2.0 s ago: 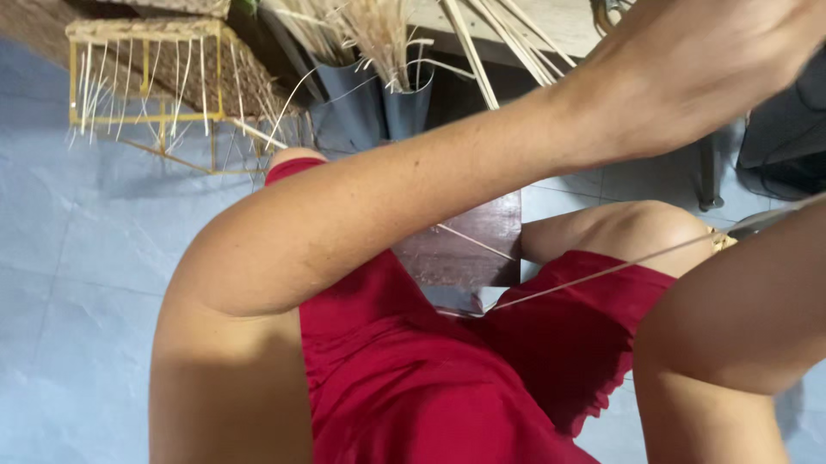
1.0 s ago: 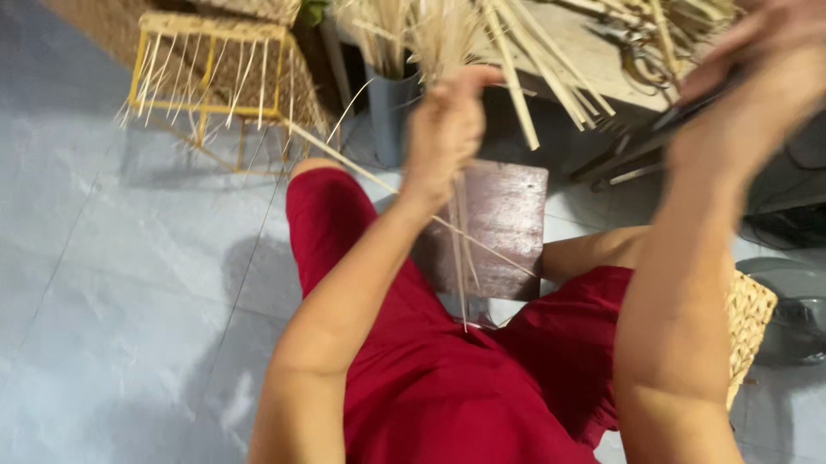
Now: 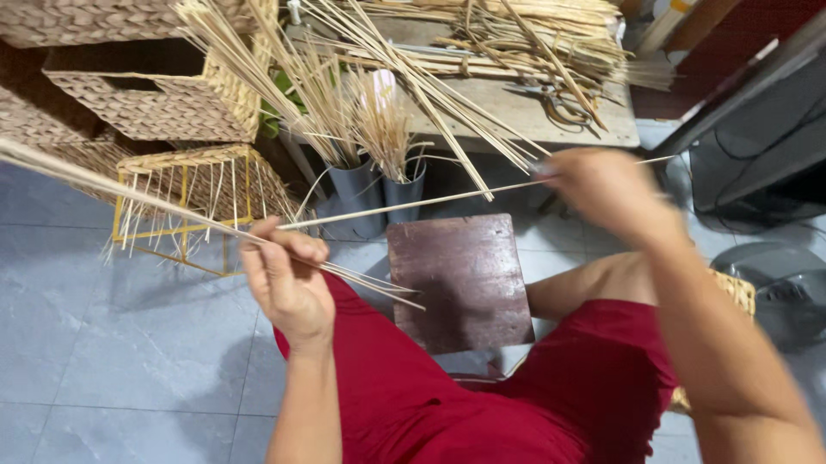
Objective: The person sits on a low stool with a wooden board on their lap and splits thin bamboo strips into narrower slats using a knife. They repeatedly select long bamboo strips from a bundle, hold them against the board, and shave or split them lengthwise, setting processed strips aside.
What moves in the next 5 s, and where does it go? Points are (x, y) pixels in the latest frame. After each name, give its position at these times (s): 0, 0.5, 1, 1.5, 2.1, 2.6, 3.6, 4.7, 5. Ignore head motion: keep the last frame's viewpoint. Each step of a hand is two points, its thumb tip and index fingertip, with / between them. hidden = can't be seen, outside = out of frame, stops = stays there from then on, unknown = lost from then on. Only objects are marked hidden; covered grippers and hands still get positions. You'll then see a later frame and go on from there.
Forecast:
black-handled knife: (491, 278) (471, 245) (441, 195) (511, 168) (499, 161) (521, 169) (543, 222) (523, 236) (584, 270)
long bamboo strip: (213, 226) (236, 134) (426, 172) (526, 132) (515, 117) (554, 117) (510, 209) (496, 198) (555, 226)
pair of thin bamboo strips: (219, 228) (188, 90) (330, 91) (423, 38) (377, 4) outside (564, 264) (480, 196) outside
grey tube of bamboo sticks: (357, 196) (357, 196) (357, 196) (357, 196) (340, 183) (305, 214) (291, 222) stops
left hand: (264, 245)/(272, 224) (358, 231)/(373, 226) (419, 224)/(433, 225) (344, 153)/(324, 162) (269, 126)/(261, 130) (290, 128)/(275, 127) (400, 326)/(398, 300) (456, 281)/(460, 277) (479, 304)/(471, 263)
right hand: (556, 183)/(557, 180) (604, 49)/(598, 41) (431, 206)/(417, 179) (492, 171)/(486, 166) (474, 170)/(471, 165) (497, 178)/(492, 173) (503, 205)/(500, 216) (486, 203)/(486, 213) (558, 222)/(546, 227)

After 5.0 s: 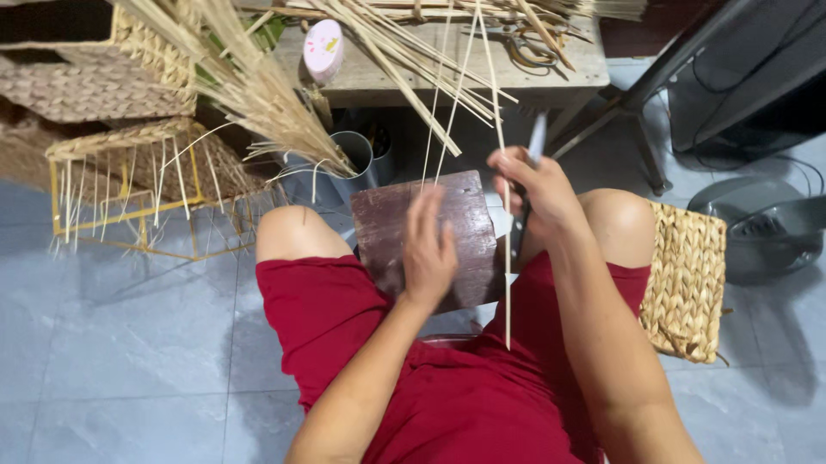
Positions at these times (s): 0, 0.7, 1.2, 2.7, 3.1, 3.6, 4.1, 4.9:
black-handled knife: (525, 193) (481, 357) outside outside outside outside outside outside
long bamboo strip: (502, 161) outside outside outside outside outside outside outside
left hand: (449, 229)/(440, 197) outside (349, 443)/(387, 414) outside/(417, 449) outside/(419, 452) outside/(421, 458) outside outside
right hand: (503, 157)/(496, 163) (461, 313)/(432, 337) outside/(455, 378) outside/(447, 427) outside/(446, 434) outside/(454, 432) outside outside/(485, 460)

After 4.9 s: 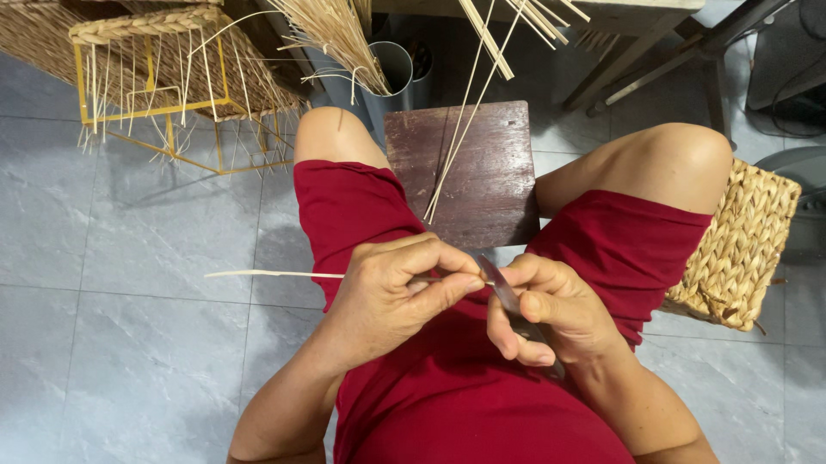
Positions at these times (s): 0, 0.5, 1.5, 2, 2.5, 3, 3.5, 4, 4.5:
black-handled knife: (519, 317) (513, 306) (499, 298) (500, 298) (495, 288) (495, 282) (491, 282) (491, 282) (486, 286)
long bamboo strip: (348, 276) (372, 282) (384, 281) (405, 278) (423, 258) (440, 248) (451, 243) (470, 232) (487, 227)
left hand: (473, 281)/(472, 270) (472, 267)/(475, 260) (465, 262)/(460, 263) (465, 260)/(460, 263) (460, 250)/(457, 256) (464, 243)/(457, 250) (458, 244)/(455, 250) (458, 243)/(455, 249) (456, 243)/(448, 252)
right hand: (534, 299)/(504, 278) (528, 286)/(492, 263) (517, 272)/(486, 246) (517, 269)/(486, 242) (508, 262)/(477, 236) (504, 258)/(474, 235) (501, 259)/(472, 235) (501, 258)/(472, 233) (501, 257)/(472, 228)

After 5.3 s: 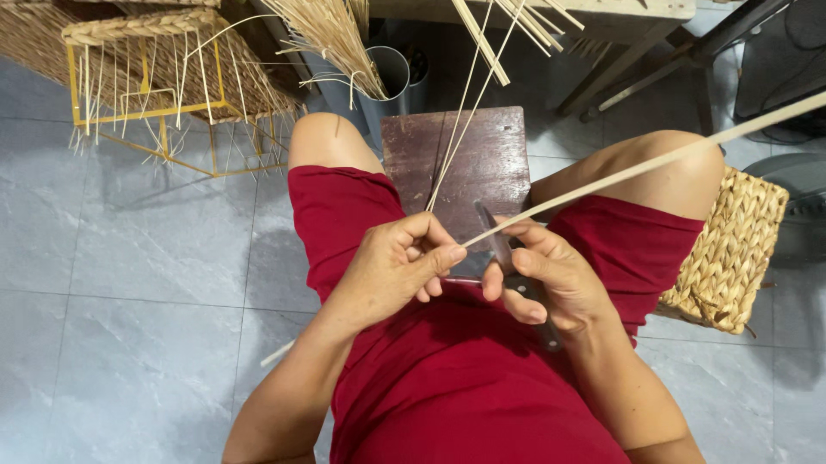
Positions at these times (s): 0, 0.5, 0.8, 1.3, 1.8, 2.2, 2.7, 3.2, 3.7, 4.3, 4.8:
black-handled knife: (516, 275) (518, 273) (495, 284) (509, 278) (508, 279) (488, 285) (511, 282) (513, 274) (487, 281) (479, 288) (493, 270)
long bamboo strip: (542, 208) (549, 201) (549, 189) (554, 194) (558, 186) (556, 168) (571, 194) (575, 187) (587, 172) (593, 180) (593, 141)
left hand: (461, 249)/(455, 254) (457, 250)/(455, 254) (459, 247)/(456, 256) (452, 246)/(458, 249) (449, 251)/(449, 257) (456, 247)/(456, 253) (452, 254)/(453, 259) (443, 250)/(447, 253) (448, 243)/(449, 248) (444, 247)/(442, 253) (436, 244)/(437, 245)
right hand: (524, 254)/(499, 227) (524, 250)/(500, 225) (501, 259)/(472, 236) (516, 252)/(492, 228) (518, 253)/(493, 227) (498, 259)/(471, 235) (522, 256)/(491, 230) (519, 252)/(495, 228) (495, 255)/(471, 236) (487, 261)/(460, 240) (500, 242)/(481, 222)

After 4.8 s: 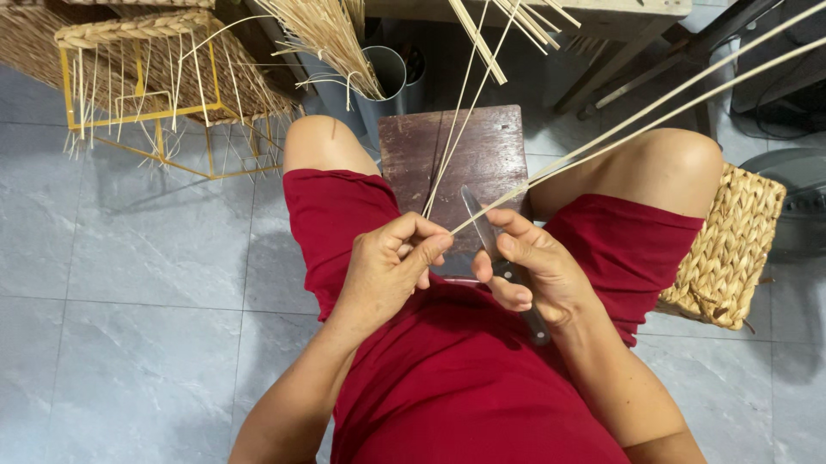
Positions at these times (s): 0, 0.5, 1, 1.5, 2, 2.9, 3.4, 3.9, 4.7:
black-handled knife: (502, 266) (478, 258) (470, 244) (511, 142) (549, 115) (486, 129) (574, 77) (560, 45) (566, 48)
long bamboo strip: (600, 137) (524, 125) (476, 105) (402, 108) (431, 105) (391, 19) outside outside outside
thin bamboo sliver: hidden (661, 262) (564, 349) (474, 283) (451, 216) (461, 122) (566, 33) (550, 6) (553, 9)
grey tube of bamboo sticks: (333, 86) (333, 86) (333, 86) (333, 86) (333, 86) (333, 86) (333, 86) (320, 40) (244, 65)
left hand: (446, 241)/(446, 242) (440, 238)/(441, 245) (438, 224)/(442, 234) (412, 204)/(435, 204) (460, 198)/(465, 197) (383, 88)/(389, 90) (313, 35)/(303, 30) (302, 9)/outside (219, 44)/(217, 35)
right hand: (508, 238)/(489, 219) (480, 235)/(465, 217) (461, 218)/(451, 204) (502, 138)/(502, 117) (532, 92)/(534, 63) (465, 120)/(450, 120) (560, 49)/(549, 52) (549, 17)/(538, 21) (551, 22)/(541, 26)

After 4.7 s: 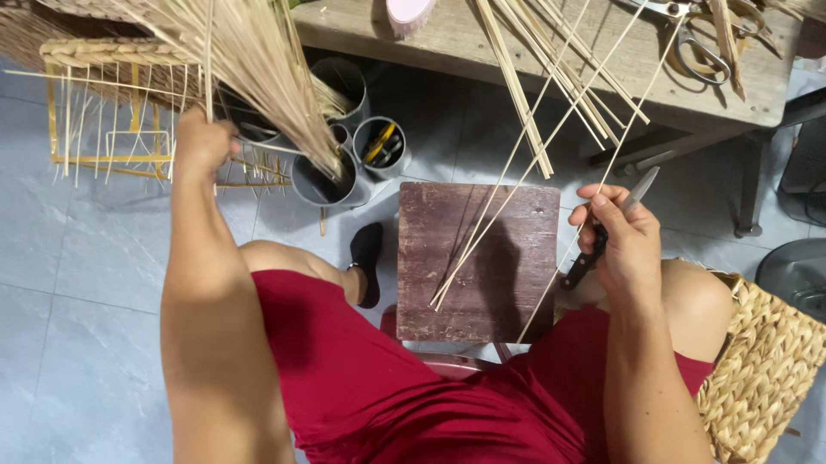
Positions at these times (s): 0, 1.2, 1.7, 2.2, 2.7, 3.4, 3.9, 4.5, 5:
black-handled knife: (609, 229) (404, 133) (441, 395) (520, 409) outside outside outside outside outside
long bamboo strip: (209, 71) outside (83, 399) (212, 420) outside outside outside outside outside
left hand: (232, 125)/(231, 113) (61, 256)/outside (203, 380)/(208, 349) outside/(426, 461) outside outside outside outside outside
right hand: (598, 196)/(586, 195) (381, 120)/(379, 111) (399, 404)/(389, 350) (479, 388)/(474, 379) outside/(465, 442) outside outside outside outside

